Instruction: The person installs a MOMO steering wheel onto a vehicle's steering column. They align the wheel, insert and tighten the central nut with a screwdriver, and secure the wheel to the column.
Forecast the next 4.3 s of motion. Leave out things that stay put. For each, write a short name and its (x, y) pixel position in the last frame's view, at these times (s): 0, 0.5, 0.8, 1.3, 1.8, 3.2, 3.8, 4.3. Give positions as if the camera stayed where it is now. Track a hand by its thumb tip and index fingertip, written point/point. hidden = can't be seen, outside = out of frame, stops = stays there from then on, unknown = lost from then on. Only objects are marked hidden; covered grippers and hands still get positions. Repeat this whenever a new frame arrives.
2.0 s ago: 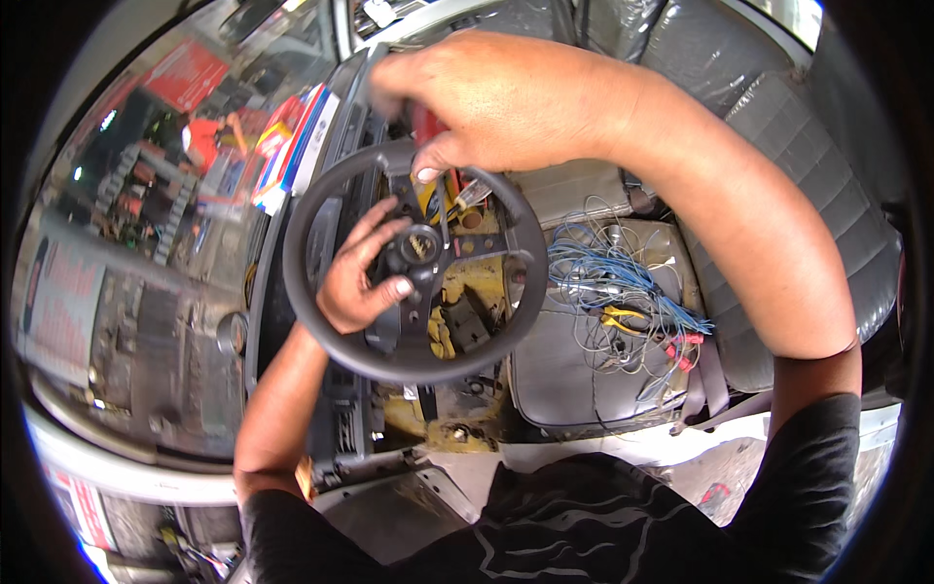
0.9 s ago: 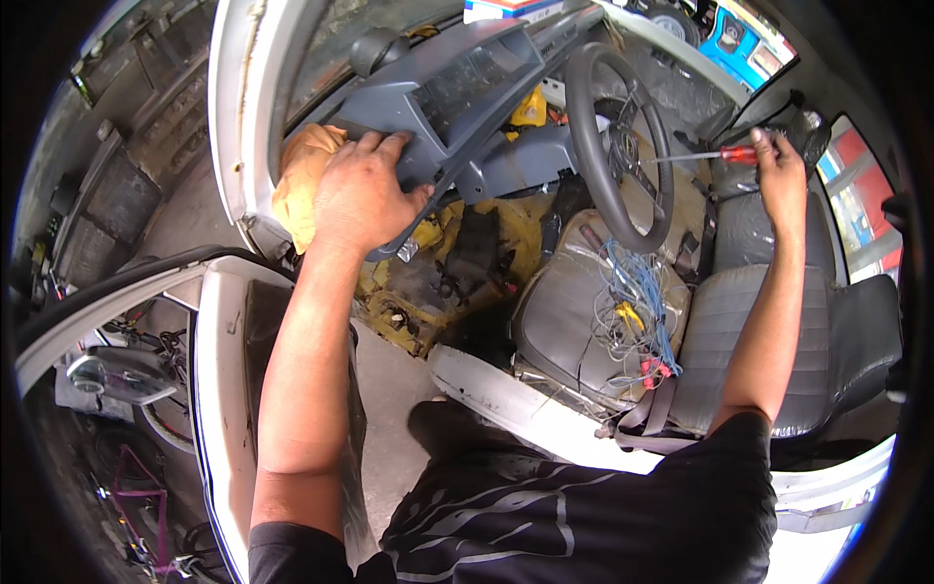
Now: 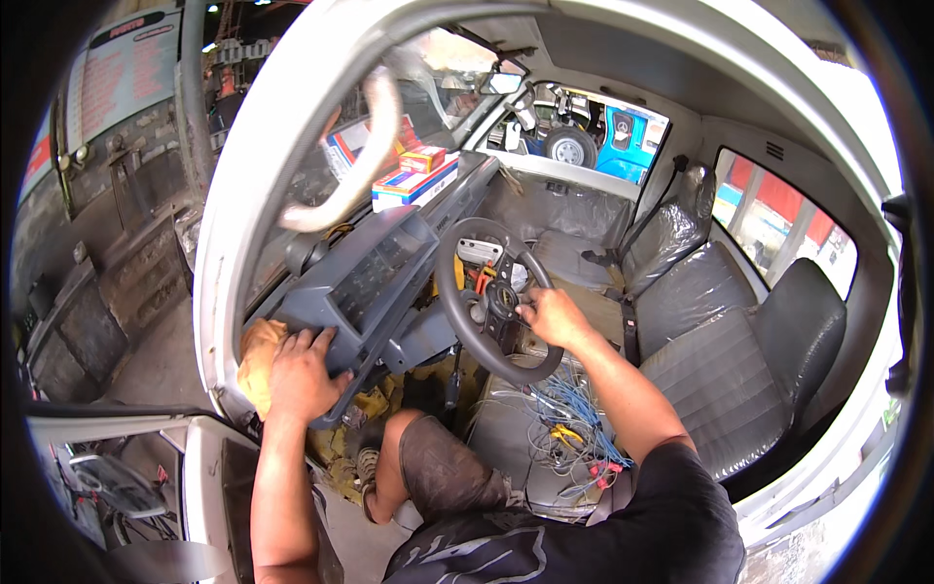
long red-handled screwdriver: hidden hidden hidden hidden (644, 305) (564, 287) (571, 282) (574, 289)
left hand: (345, 377)/(328, 328) (468, 344)/(460, 288) (478, 351)/(497, 286) (505, 334)/(493, 276) (505, 330)/(492, 278) (513, 331)/(495, 282) stops
right hand: (519, 307)/(527, 303) (519, 326)/(519, 318) (520, 320)/(516, 311) (554, 417)/(551, 415) (702, 268)/(692, 257) (617, 274)/(606, 266) (631, 247)/(617, 248) (602, 263)/(608, 255)

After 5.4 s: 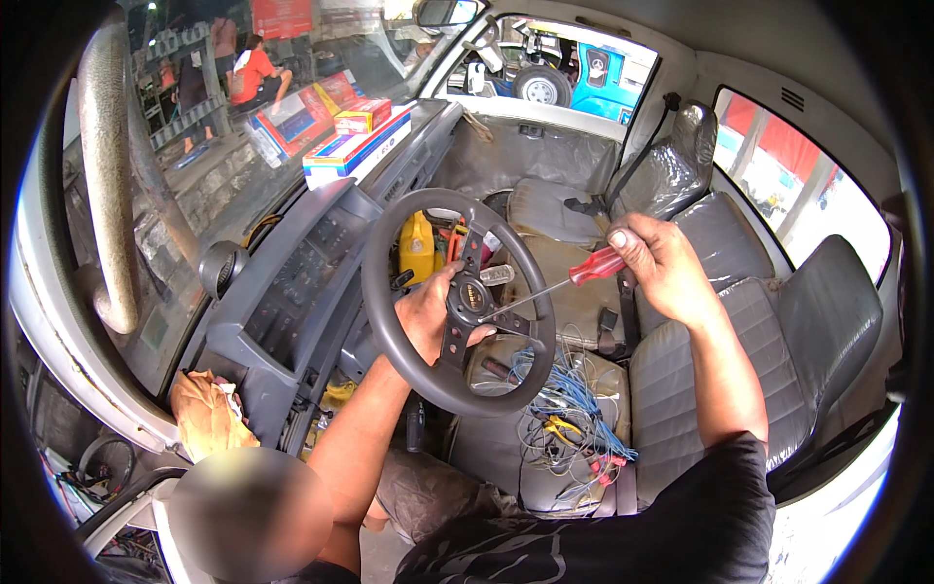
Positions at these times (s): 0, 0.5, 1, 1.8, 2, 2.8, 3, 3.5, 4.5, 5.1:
long red-handled screwdriver: (563, 282) (563, 279) (565, 275) (555, 287) (553, 277) hidden hidden hidden (549, 433) (549, 433)
left hand: (491, 331)/(462, 264) (491, 331)/(460, 265) (490, 331)/(457, 265) (492, 325)/(461, 264) (492, 324)/(462, 263) (492, 331)/(460, 263) (489, 332)/(459, 264) (487, 330)/(458, 267) (468, 337)/(440, 265) (481, 341)/(450, 272)
right hand: (622, 265)/(610, 235) (613, 263)/(610, 228) (614, 265)/(612, 234) (621, 253)/(623, 232) (624, 233)/(623, 219) (490, 325)/(491, 312) (493, 331)/(487, 317) (574, 332)/(568, 324) (467, 334)/(472, 273) (540, 296)/(552, 250)

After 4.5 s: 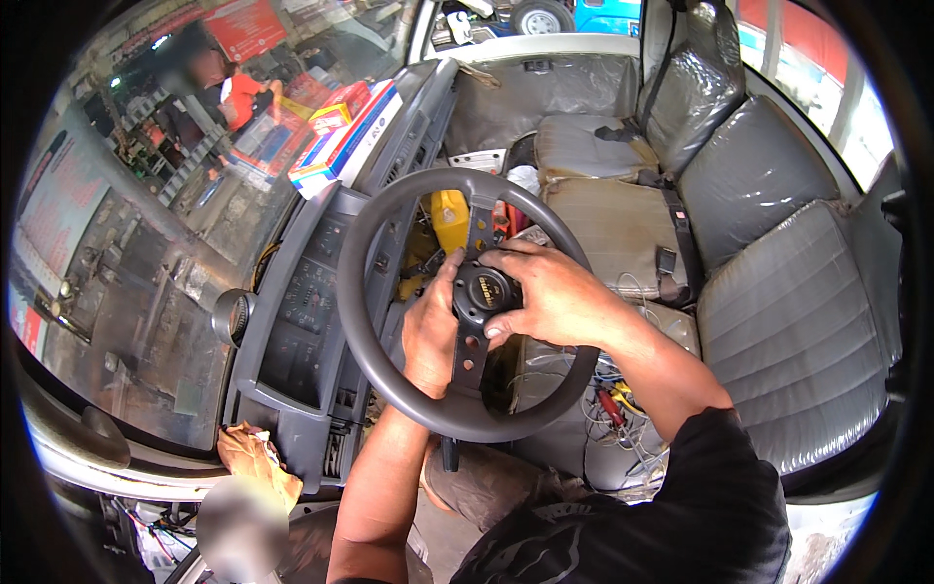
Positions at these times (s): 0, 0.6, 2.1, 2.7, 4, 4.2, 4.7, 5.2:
round black MOMO horn button: (490, 291) (486, 294) (469, 310) (473, 312) (535, 320) stops
black hub trim ring: (487, 295) (484, 298) (468, 312) (472, 312) hidden hidden hidden hidden
left hand: (501, 327)/(452, 252) (514, 332)/(461, 261) (499, 354)/(434, 275) (494, 354)/(434, 276) (500, 355)/(443, 282) (495, 360)/(437, 285) (498, 354)/(442, 281) (496, 355)/(434, 276)
right hand: (494, 331)/(488, 256) (570, 274)/(578, 207) (563, 296)/(572, 246) (562, 301)/(576, 235) (560, 312)/(574, 241) (559, 309)/(572, 241) (558, 299)/(573, 239) (559, 296)/(571, 238)

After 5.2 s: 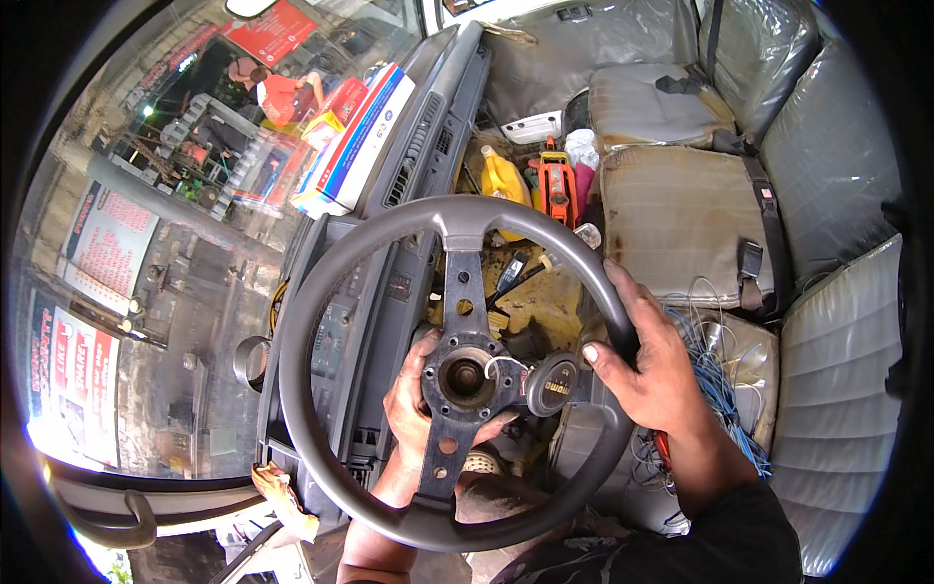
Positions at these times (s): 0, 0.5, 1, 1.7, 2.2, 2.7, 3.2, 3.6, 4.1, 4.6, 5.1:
round black MOMO horn button: (553, 384) (555, 385) (558, 385) (558, 385) (556, 384) (555, 398) (555, 404) (557, 406) (554, 409) stops
left hand: (510, 418)/(427, 334) (515, 418)/(438, 336) (516, 417)/(440, 338) (514, 419)/(439, 337) (514, 417)/(438, 341) (507, 428)/(448, 330) (499, 425)/(452, 328) (500, 428)/(458, 327) (497, 428)/(457, 322) stops
right hand: (592, 352)/(612, 268) (596, 355)/(615, 269) (597, 353)/(614, 267) (595, 352)/(613, 266) (595, 351)/(613, 264) (606, 341)/(624, 276) (603, 356)/(619, 289) (606, 359)/(622, 294) (606, 374)/(621, 299) (606, 378)/(623, 302) (608, 383)/(626, 309)

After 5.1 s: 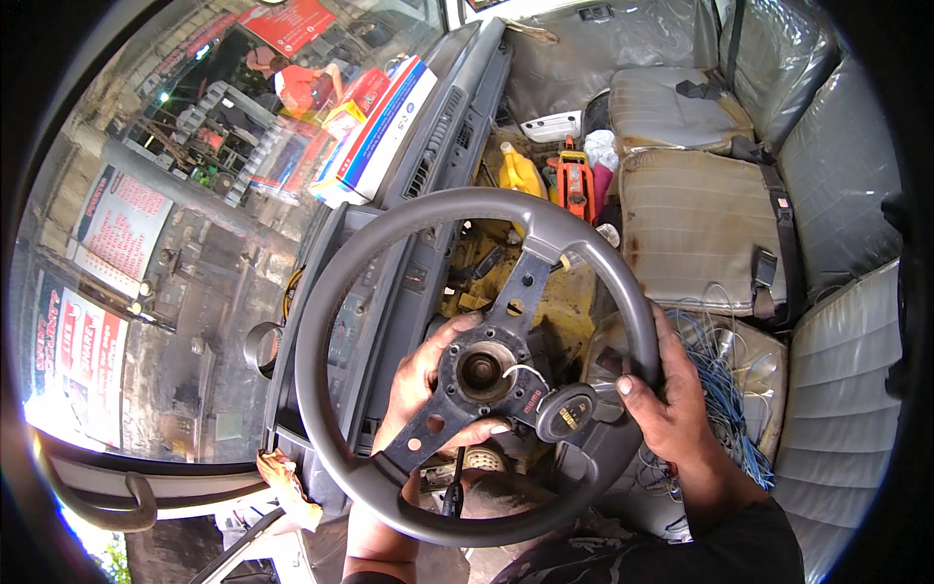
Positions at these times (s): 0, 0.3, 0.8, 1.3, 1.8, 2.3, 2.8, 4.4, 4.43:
round black MOMO horn button: (566, 413) (566, 415) (563, 419) (555, 427) (560, 419) (567, 417) (571, 417) (542, 366) (537, 363)
left hand: (508, 429)/(473, 319) (507, 431)/(475, 319) (509, 429)/(479, 321) (497, 438)/(468, 326) (501, 435)/(474, 334) (502, 432)/(473, 326) (506, 431)/(476, 327) (516, 416)/(492, 323) (517, 416)/(495, 323)
right hand: (622, 384)/(643, 310) (622, 384)/(647, 309) (622, 395)/(646, 317) (614, 409)/(646, 325) (614, 398)/(643, 318) (619, 395)/(649, 315) (623, 395)/(650, 314) (543, 411)/(535, 330) (540, 408)/(532, 327)

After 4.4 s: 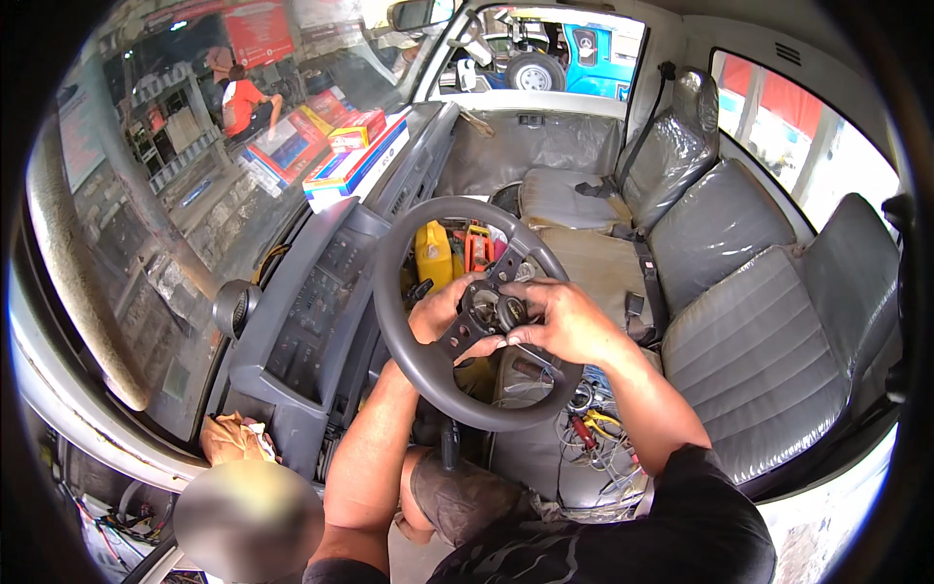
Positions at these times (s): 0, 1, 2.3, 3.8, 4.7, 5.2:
black three-spoke MOMO steering wheel: (479, 311) (481, 305) (470, 276) (476, 283) (475, 289) (475, 291)
round black MOMO horn button: (511, 311) (496, 292) (468, 253) (475, 273) stops
left hand: (503, 344)/(489, 280) (504, 336)/(494, 276) (485, 288)/(483, 252) (493, 305)/(479, 251) (491, 308)/(481, 258) (493, 312)/(484, 263)
right hand: (514, 344)/(507, 289) (508, 317)/(488, 282) (476, 271)/(478, 253) (485, 294)/(475, 258) stops

